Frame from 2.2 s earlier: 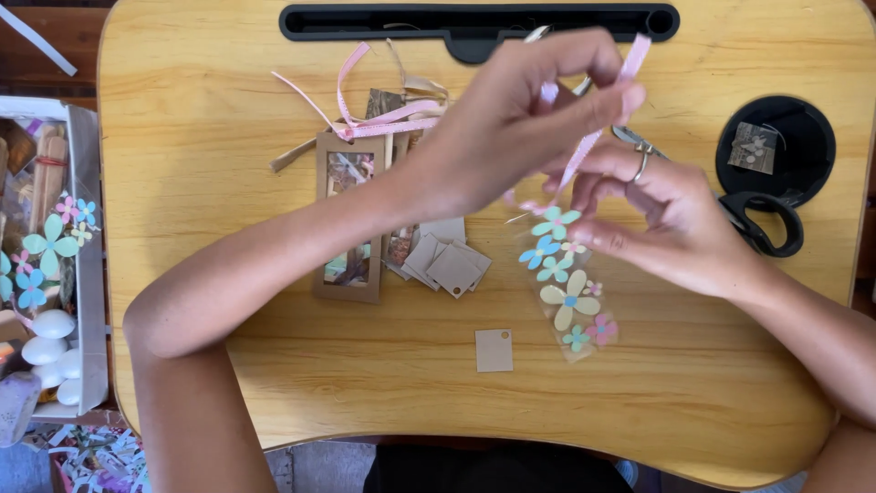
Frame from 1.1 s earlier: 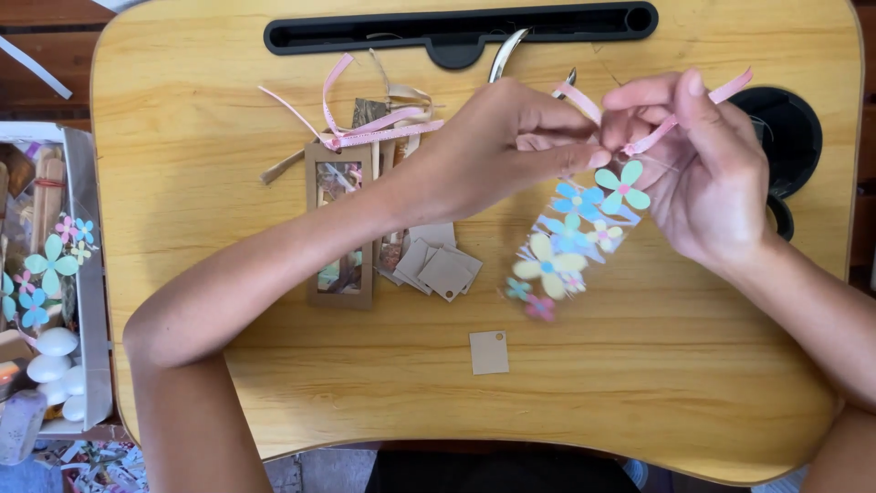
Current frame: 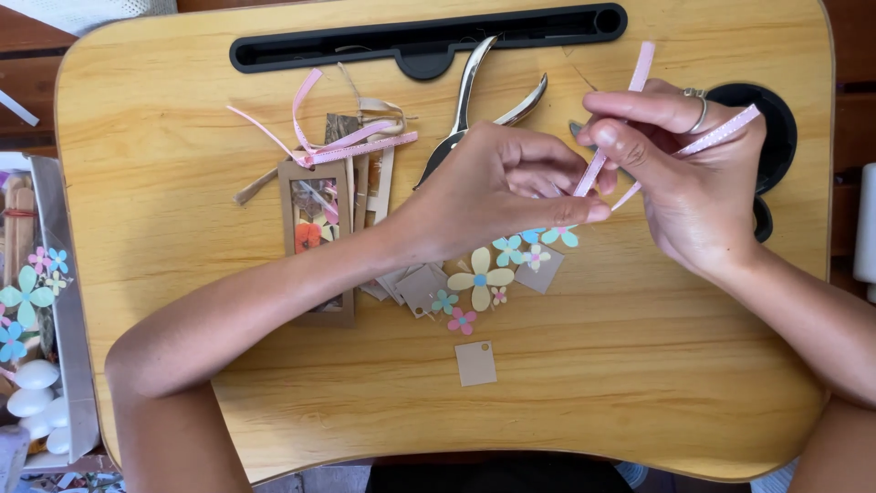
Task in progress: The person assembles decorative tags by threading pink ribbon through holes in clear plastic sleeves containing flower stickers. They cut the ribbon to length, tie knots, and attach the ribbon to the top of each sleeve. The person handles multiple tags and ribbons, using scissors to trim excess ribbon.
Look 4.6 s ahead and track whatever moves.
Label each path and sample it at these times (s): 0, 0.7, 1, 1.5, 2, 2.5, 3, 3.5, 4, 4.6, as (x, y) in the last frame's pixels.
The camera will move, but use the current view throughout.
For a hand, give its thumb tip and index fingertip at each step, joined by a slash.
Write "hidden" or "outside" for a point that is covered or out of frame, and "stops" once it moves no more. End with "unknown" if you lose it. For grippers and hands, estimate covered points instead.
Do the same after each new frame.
clear sleeve with pastel flower stickers: (501, 267) (484, 254) (449, 256) (435, 276) (421, 273) (407, 304) (433, 317) (449, 322) (455, 331) (466, 342)
black-handled scissors: (760, 219) (760, 219) (760, 219) (760, 219) (682, 204) (682, 220) (662, 257) (670, 253) (650, 237) (627, 231)
pink ribbon on clear sleeve: (602, 164) (589, 158) (586, 153) (555, 164) (496, 141) (445, 182) (482, 179) (490, 184) (515, 199) (545, 223)
left hand: (599, 217)/(608, 194) (585, 189)/(593, 158) (589, 205)/(593, 186) (565, 195)/(562, 140) (493, 167)/(516, 136) (417, 193)/(456, 195) (465, 229)/(491, 207) (485, 217)/(501, 201) (513, 243)/(545, 179) (535, 267)/(578, 201)
right hand: (596, 127)/(598, 99) (596, 133)/(598, 103) (613, 126)/(617, 100) (705, 183)/(690, 126) (707, 242)/(727, 200) (723, 264)/(696, 227) (711, 314)/(667, 239) (706, 319)/(642, 266) (691, 301)/(627, 252) (682, 299)/(615, 233)

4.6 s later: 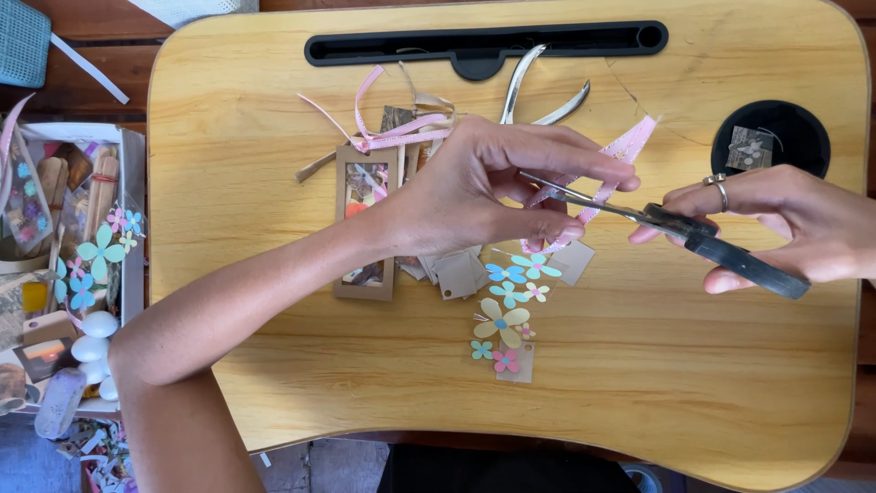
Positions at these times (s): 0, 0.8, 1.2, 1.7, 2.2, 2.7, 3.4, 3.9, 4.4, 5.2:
clear sleeve with pastel flower stickers: (509, 304) (511, 288) (512, 289) (512, 289) (516, 290) (517, 286) (539, 305) (551, 291) (557, 294) (559, 290)
black-handled scissors: (664, 223) (726, 203) (750, 199) (728, 204) (669, 159) (690, 164) (696, 172) (626, 150) stops
pink ribbon on clear sleeve: (595, 192) (553, 203) (532, 201) (529, 201) (518, 197) (517, 191) (573, 221) (576, 206) (589, 191) (609, 179)
left hand: (582, 233)/(628, 171) (553, 203)/(600, 127) (487, 163)/(487, 165) (510, 175)/(491, 176) (484, 159)/(481, 161) (503, 156)/(470, 163) (540, 155)/(562, 204) (539, 205)/(570, 210) (579, 211)/(589, 187) (603, 223)/(610, 189)
right hand: (714, 292)/(649, 230) (768, 278)/(688, 216) (791, 278)/(712, 210) (745, 269)/(732, 221) (690, 203)/(655, 151) (711, 211)/(682, 170) (701, 196)/(713, 159) (631, 225)/(604, 204) (622, 209)/(619, 186) (619, 172)/(635, 139)

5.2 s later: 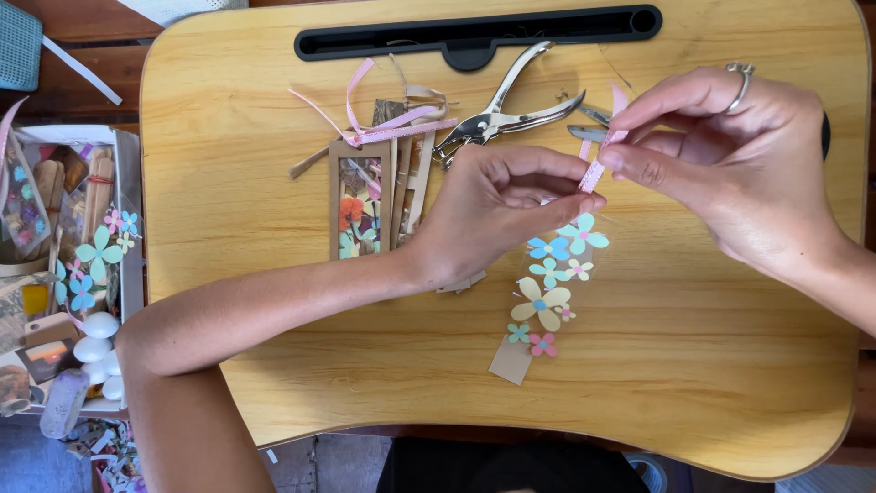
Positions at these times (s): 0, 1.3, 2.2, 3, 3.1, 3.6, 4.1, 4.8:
clear sleeve with pastel flower stickers: (550, 281) (527, 282) (480, 256) (505, 228) (518, 232) (524, 220) (521, 219) (530, 217)
black-handled scissors: (594, 126) (691, 153) (768, 171) (707, 270) (697, 267) (678, 253) (673, 246) (675, 244)
pink ribbon on clear sleeve: (597, 167) (615, 176) (597, 152) (599, 131) (612, 149) (639, 189) (627, 189) (628, 186)
left hand: (591, 212)/(598, 177) (595, 206)/(611, 199) (571, 182)/(583, 180) (573, 164)/(584, 158) (587, 187)/(597, 175) (616, 211)/(628, 211) (614, 205)/(618, 214) (616, 202)/(625, 203)
right hand: (607, 160)/(623, 126) (726, 218)/(726, 167) (759, 248)/(756, 214) (740, 353)/(661, 283) (728, 347)/(666, 287) (694, 333)/(628, 269) (688, 327)/(634, 269) (688, 322)/(640, 268)

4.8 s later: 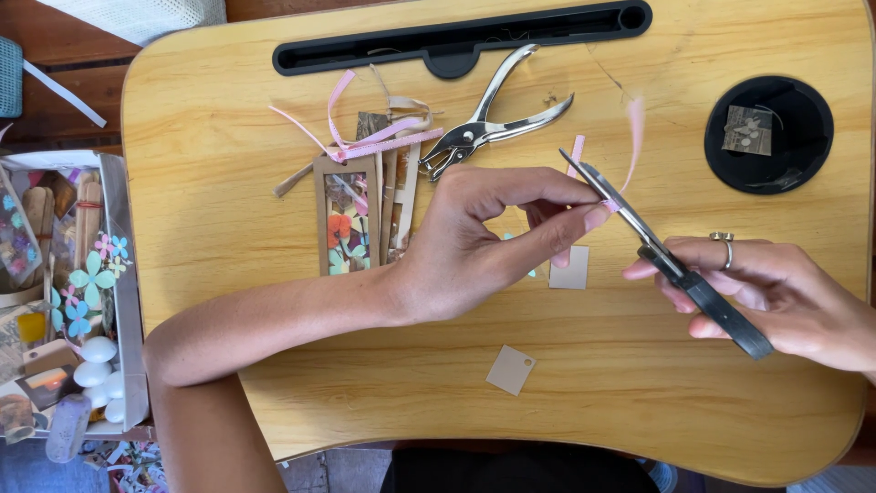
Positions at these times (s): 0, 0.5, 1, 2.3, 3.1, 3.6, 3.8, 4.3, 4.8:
clear sleeve with pastel flower stickers: (509, 240) (504, 248) (490, 238) (545, 314) stops
black-handled scissors: (664, 260) (720, 224) (725, 236) (697, 309) stops
brown window tag with orange flower: (348, 225) (348, 225) (348, 225) (346, 238) (440, 308) (508, 314) (513, 301) (499, 307) (466, 291)
pink ribbon on clear sleeve: (609, 207) (587, 193) (507, 203) stops
pink ribbon on brown tag: (338, 153) (338, 153) (338, 153) (339, 158) (448, 227) (553, 260) (533, 246) (527, 242) (532, 190)
left hand: (598, 222)/(609, 221) (576, 205)/(600, 155) (484, 279)/(456, 215) (347, 199)/(316, 161) (436, 230)/(462, 226) (528, 277)/(534, 270) (511, 254)/(517, 253) (511, 254)/(501, 253) (525, 221)/(533, 190)
right hand: (686, 328)/(635, 273) (719, 306)/(682, 214) (778, 277)/(794, 230) unknown

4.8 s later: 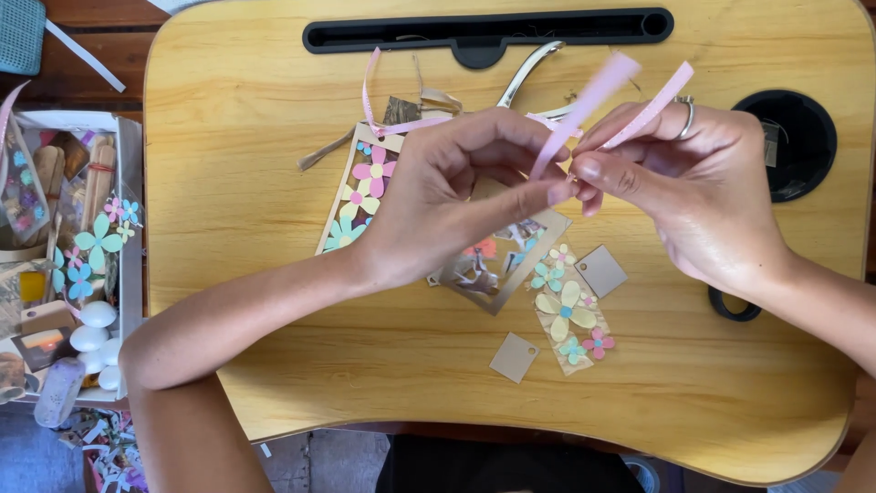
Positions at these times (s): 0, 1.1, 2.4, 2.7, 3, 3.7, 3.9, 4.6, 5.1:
clear sleeve with pastel flower stickers: (567, 304) (567, 304) (567, 304) (567, 304) (567, 304) (547, 287) (551, 288) (534, 247) (541, 253)
brown window tag with orange flower: (498, 257) (483, 258) (474, 287) (481, 294) (480, 292) (456, 279) (451, 272) (509, 243) (514, 252)
pink ribbon on clear sleeve: (543, 175) (543, 175) (543, 175) (543, 175) (543, 175) (512, 196) (511, 199) (543, 157) (544, 164)
pink ribbon on brown tag: (571, 162) (552, 147) (554, 205) (564, 201) (563, 199) (479, 151) (464, 146) (529, 108) (527, 135)
left hand: (561, 191)/(569, 164) (540, 169)/(559, 169) (537, 220)/(529, 244) (542, 226)/(524, 251) (541, 229)/(552, 230) (484, 189)/(500, 188) (471, 179)/(480, 187) (525, 138)/(551, 142) (522, 154)/(560, 154)
right hand: (584, 167)/(582, 155) (559, 231)/(535, 134) (566, 220)/(546, 202) (589, 199)/(572, 189) (599, 189)/(597, 166) (546, 272)/(532, 188) (548, 271)/(539, 216) (563, 190)/(560, 172) (559, 195)/(567, 173)

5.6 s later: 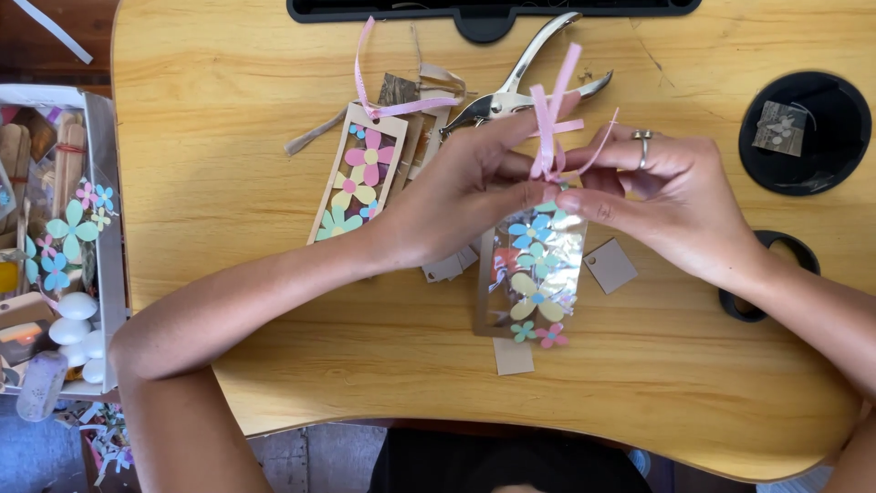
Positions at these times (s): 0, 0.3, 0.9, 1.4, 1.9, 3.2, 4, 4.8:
clear sleeve with pastel flower stickers: (541, 270) (534, 286) (530, 274) (536, 261) (539, 264) (543, 270) (506, 266) (495, 284)
brown window tag with orange flower: (506, 267) (496, 282) (491, 271) (510, 270) (510, 269) (513, 275) (482, 271) (466, 283)
pink ribbon on clear sleeve: (569, 167) (568, 180) (587, 178) (571, 174) (568, 174) (568, 182) (564, 185) (563, 199)
pink ribbon on brown tag: (547, 126) (572, 159) (547, 137) (534, 133) (531, 134) (522, 135) (528, 137) (511, 160)
left hand: (561, 193)/(586, 135) (559, 219)/(580, 86) (569, 203)/(588, 193) (551, 193)/(575, 182) (540, 182)/(576, 172) (563, 206)/(584, 185) (549, 186)/(560, 205) (562, 205)/(564, 218)
right hand: (565, 205)/(554, 166) (562, 215)/(565, 182) (614, 172)/(603, 144) (588, 188)/(585, 128) (579, 189)/(582, 174) (571, 190)/(578, 176) (571, 204)/(575, 182) (573, 206)/(573, 200)

